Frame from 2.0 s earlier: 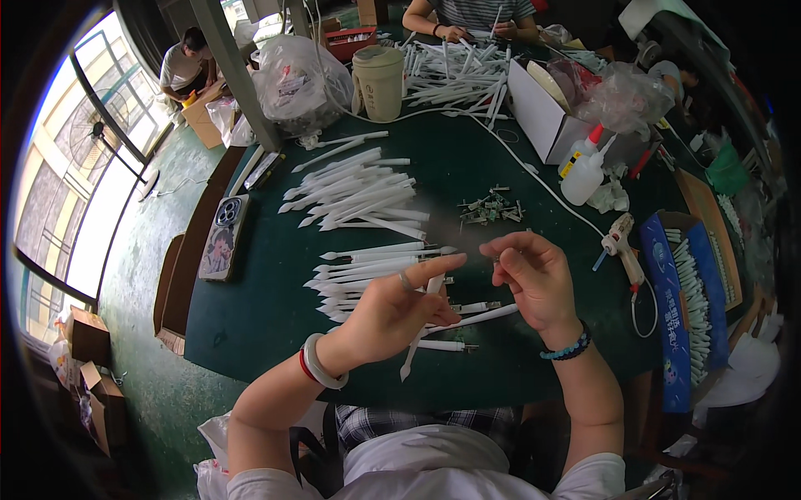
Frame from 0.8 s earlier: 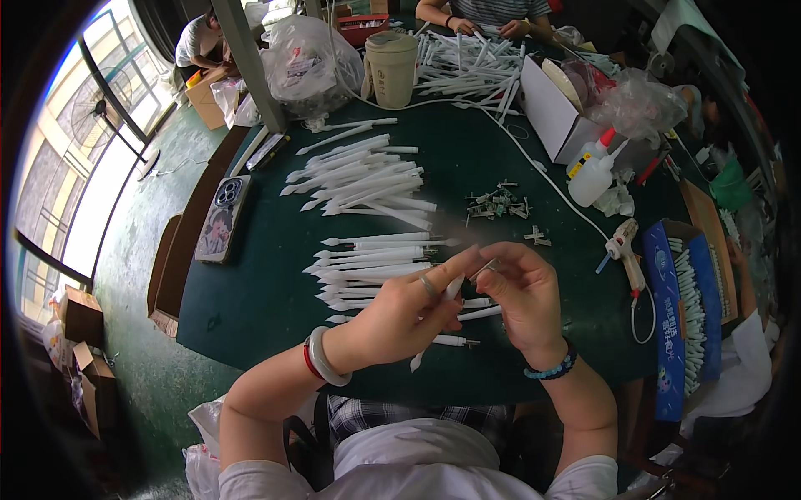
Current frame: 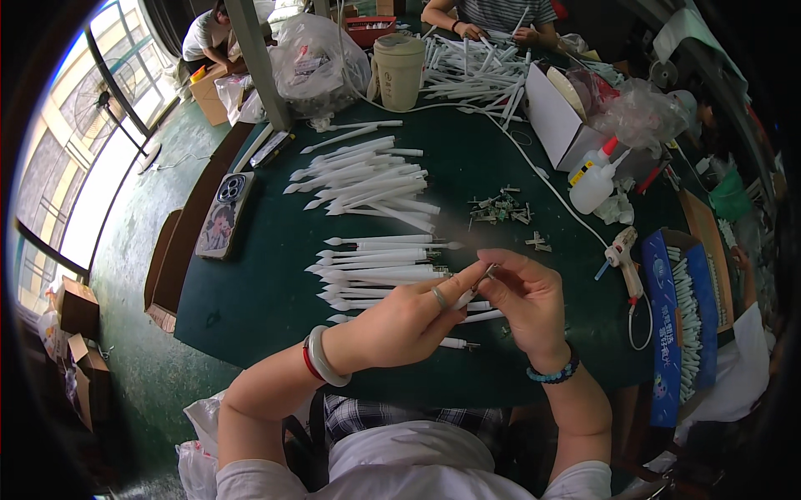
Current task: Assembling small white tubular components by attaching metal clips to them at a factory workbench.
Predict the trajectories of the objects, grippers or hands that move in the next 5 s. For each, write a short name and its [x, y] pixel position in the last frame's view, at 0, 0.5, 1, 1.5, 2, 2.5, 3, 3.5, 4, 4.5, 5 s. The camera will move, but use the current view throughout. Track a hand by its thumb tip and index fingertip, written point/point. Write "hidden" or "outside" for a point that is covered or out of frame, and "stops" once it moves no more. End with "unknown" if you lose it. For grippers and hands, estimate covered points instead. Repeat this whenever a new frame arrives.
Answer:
white candle-shaped tube: [461, 301] [461, 302] [461, 299] [462, 297] [441, 302] [455, 294] [454, 294] [451, 290] [450, 291] [452, 294] [448, 287]
small metal clip: [488, 271] [486, 273] [489, 276] [489, 274] [463, 268] [470, 273] [466, 276] [463, 265] [464, 265] [465, 273] [461, 263]
left hand: [456, 319]/[483, 256] [455, 316]/[485, 257] [462, 316]/[475, 259] [459, 315]/[474, 265] [441, 286]/[462, 232] [452, 300]/[466, 243] [448, 297]/[465, 245] [447, 289]/[463, 240] [449, 288]/[463, 240] [449, 293]/[465, 244] [447, 288]/[459, 237]
right hand: [483, 287]/[480, 252] [484, 287]/[481, 254] [487, 286]/[484, 254] [488, 285]/[485, 257] [474, 295]/[464, 262] [474, 289]/[476, 275] [472, 291]/[479, 273] [467, 295]/[473, 259] [470, 292]/[472, 267] [475, 287]/[479, 260] [468, 293]/[468, 265]

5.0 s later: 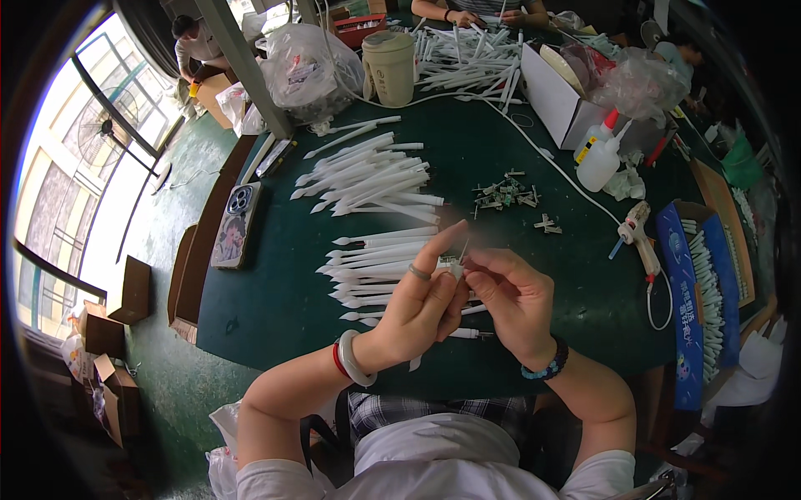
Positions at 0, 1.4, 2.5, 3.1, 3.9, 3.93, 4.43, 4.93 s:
white candle-shaped tube: [452, 278] [463, 303] [450, 311] hidden hidden hidden hidden hidden
small metal clip: [463, 252] [477, 289] [474, 277] hidden hidden hidden hidden hidden
white candle-shaped tube: hidden hidden hidden hidden [428, 214] [430, 218] [416, 273] [437, 271]
small metal clip: [547, 224] [547, 224] [547, 224] [534, 222] [497, 247] [495, 249] [459, 272] [476, 257]
left hand: [451, 278]/[459, 226] [455, 308]/[487, 261] [459, 287]/[471, 235] [421, 246]/[417, 238] [428, 223]/[429, 220] [429, 225]/[436, 227] [451, 284]/[452, 274] [435, 265]/[455, 259]
right hand: [473, 282]/[470, 254] [481, 298]/[479, 290] [471, 297]/[459, 278] [532, 231]/[532, 216] [534, 219]/[538, 213] [535, 216]/[539, 211] [477, 277]/[478, 266] [473, 264]/[471, 250]

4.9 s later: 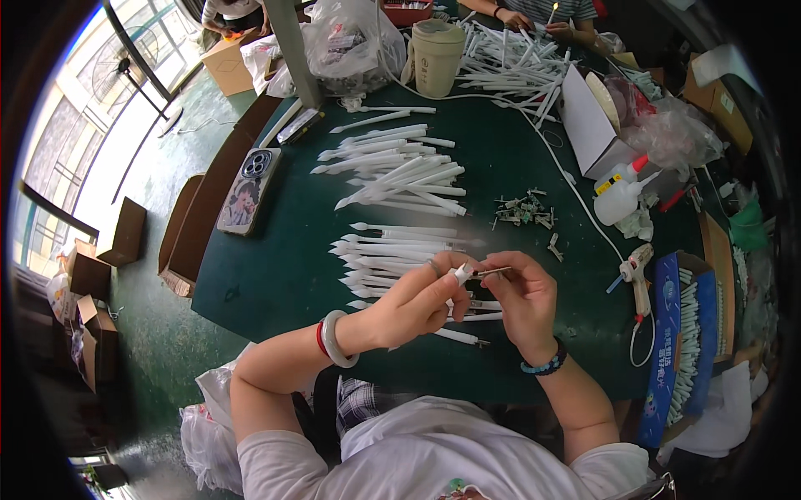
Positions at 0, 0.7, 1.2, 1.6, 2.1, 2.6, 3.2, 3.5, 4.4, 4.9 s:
white candle-shaped tube: [456, 279] [438, 249] [446, 250] [449, 270] [456, 288] [466, 297] [467, 298] [470, 300] [471, 302] [465, 302]
small metal clip: [493, 271] hidden hidden [477, 284] [516, 275] [503, 277] [502, 275] [506, 277] [500, 282] [484, 297]
left hand: [456, 274]/[474, 269] [436, 237]/[453, 228] [456, 250]/[469, 246] [474, 286]/[474, 277] [459, 281]/[483, 260] [463, 303]/[497, 265] [461, 306]/[482, 287] [461, 309]/[485, 286] [460, 310]/[485, 283] [456, 306]/[486, 274]
right hand: [490, 278]/[491, 264] [477, 327]/[476, 323] [471, 328]/[471, 319] [479, 294]/[487, 276] [506, 283]/[515, 265] [496, 285]/[503, 272] [498, 283]/[503, 272] [503, 285]/[502, 271] [497, 287]/[501, 278] [486, 308]/[489, 269]

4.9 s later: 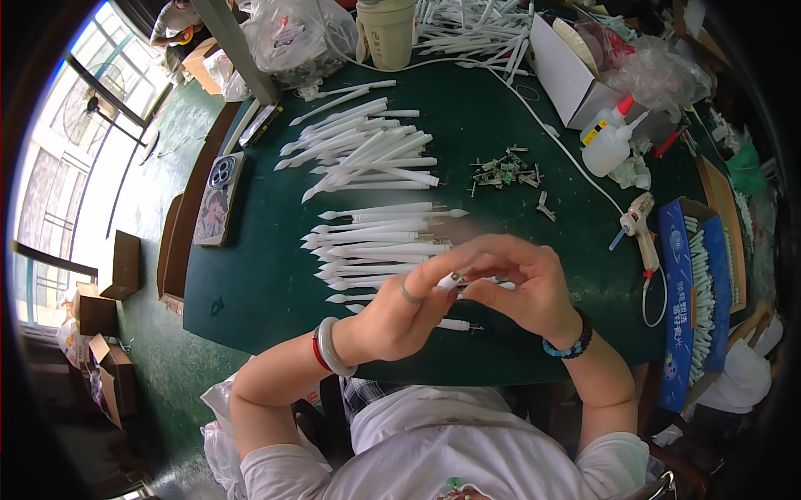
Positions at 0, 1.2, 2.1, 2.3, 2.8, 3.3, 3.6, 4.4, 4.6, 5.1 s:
white candle-shaped tube: [446, 284] [446, 283] [440, 302] [439, 290] [441, 302] [443, 313] [443, 320] stops
small metal clip: [463, 276] [456, 273] [453, 276] [454, 265] [457, 287] [460, 308] [461, 321] stops
white candle-shaped tube: hidden hidden hidden hidden hidden hidden hidden [432, 227] [442, 244] [468, 243]
small metal clip: [544, 206] [544, 206] [544, 206] [544, 206] [542, 201] [516, 196] [512, 209] [485, 237] [484, 242] [517, 228]
left hand: [436, 290]/[461, 249] [431, 286]/[470, 247] [438, 284]/[462, 264] [440, 279]/[462, 250] [434, 245]/[434, 233] [412, 204]/[407, 199] [407, 185]/[413, 171] [464, 246]/[460, 242] [468, 263]/[468, 253] [452, 258]/[469, 235]
right hand: [470, 288]/[468, 243] [461, 280]/[463, 270] [459, 283]/[459, 270] [515, 217]/[503, 212] [545, 205]/[551, 197] [516, 208]/[520, 194] [501, 215]/[500, 201] [487, 263]/[485, 233] [480, 258]/[482, 224] [515, 234]/[517, 208]

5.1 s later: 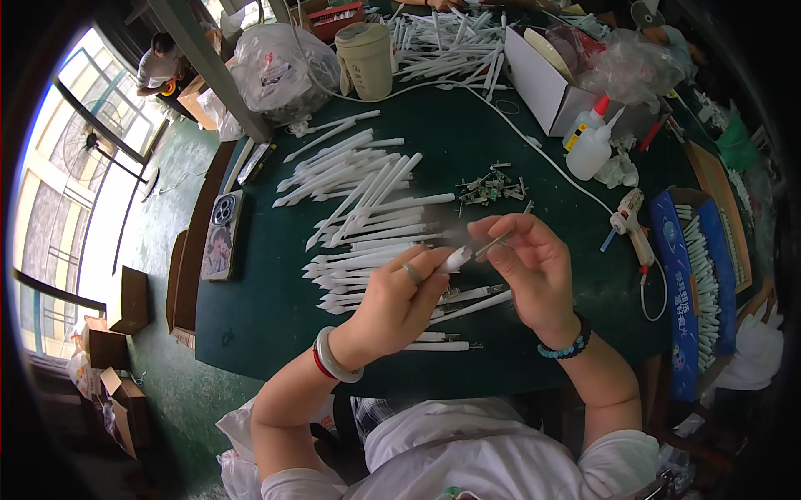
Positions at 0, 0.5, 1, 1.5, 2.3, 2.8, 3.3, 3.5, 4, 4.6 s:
white candle-shaped tube: [453, 261] [460, 270] [454, 266] [430, 277] [450, 280] [453, 283] [441, 275] [443, 286] [451, 288] [439, 282]
small metal clip: [494, 242] [491, 250] [473, 246] [445, 245] [463, 266] [466, 263] [455, 259] [459, 274] [468, 273] [483, 267]
left hand: [439, 277]/[453, 254] [446, 284]/[459, 263] [439, 279]/[452, 257] [424, 275]/[436, 214] [435, 291]/[467, 238] [435, 297]/[464, 238] [442, 286]/[449, 254] [456, 297]/[452, 283] [461, 300]/[453, 289] [428, 293]/[456, 256]
right hand: [494, 249]/[494, 224] [489, 259]/[488, 237] [483, 267]/[478, 215] [476, 270]/[478, 211] [467, 278]/[465, 269] [473, 275]/[474, 268] [466, 277]/[454, 251] [463, 289]/[451, 264] [475, 275]/[461, 265] [483, 278]/[483, 247]

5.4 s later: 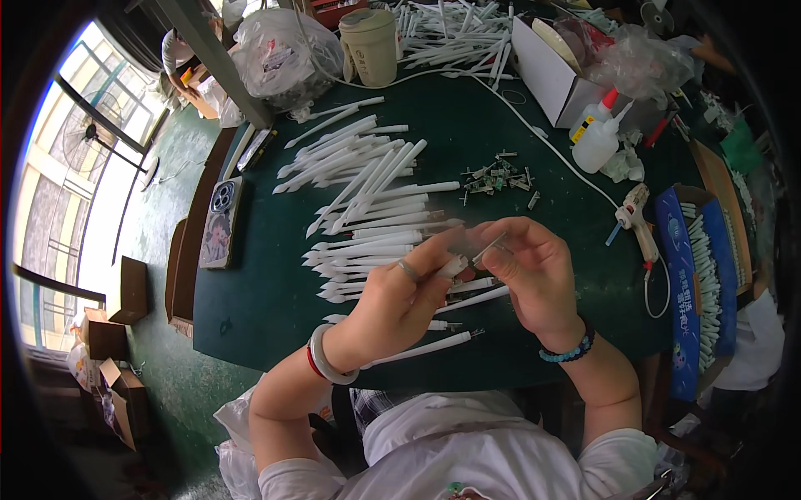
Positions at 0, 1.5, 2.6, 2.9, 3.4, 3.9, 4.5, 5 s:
small metal clip: [489, 246] [454, 261] hidden hidden hidden hidden hidden hidden
white candle-shaped tube: [424, 189] [424, 189] [424, 189] [422, 182] [438, 192] [466, 206] [471, 210] [471, 212]
small metal clip: [533, 200] [533, 200] [527, 200] [513, 192] [493, 198] [508, 206] [514, 200] [513, 198]
left hand: [442, 280]/[457, 233] [438, 277]/[468, 228] [427, 254]/[428, 249] [399, 209]/[398, 202] [440, 209]/[442, 196] [455, 229]/[472, 201] [459, 235]/[476, 206] [458, 234]/[476, 206]
right hand: [490, 256]/[486, 231] [466, 269]/[459, 255] [537, 205]/[533, 199] [521, 200]/[523, 189] [488, 210]/[487, 192] [507, 217]/[511, 179] [514, 208]/[513, 192] [513, 208]/[513, 192]

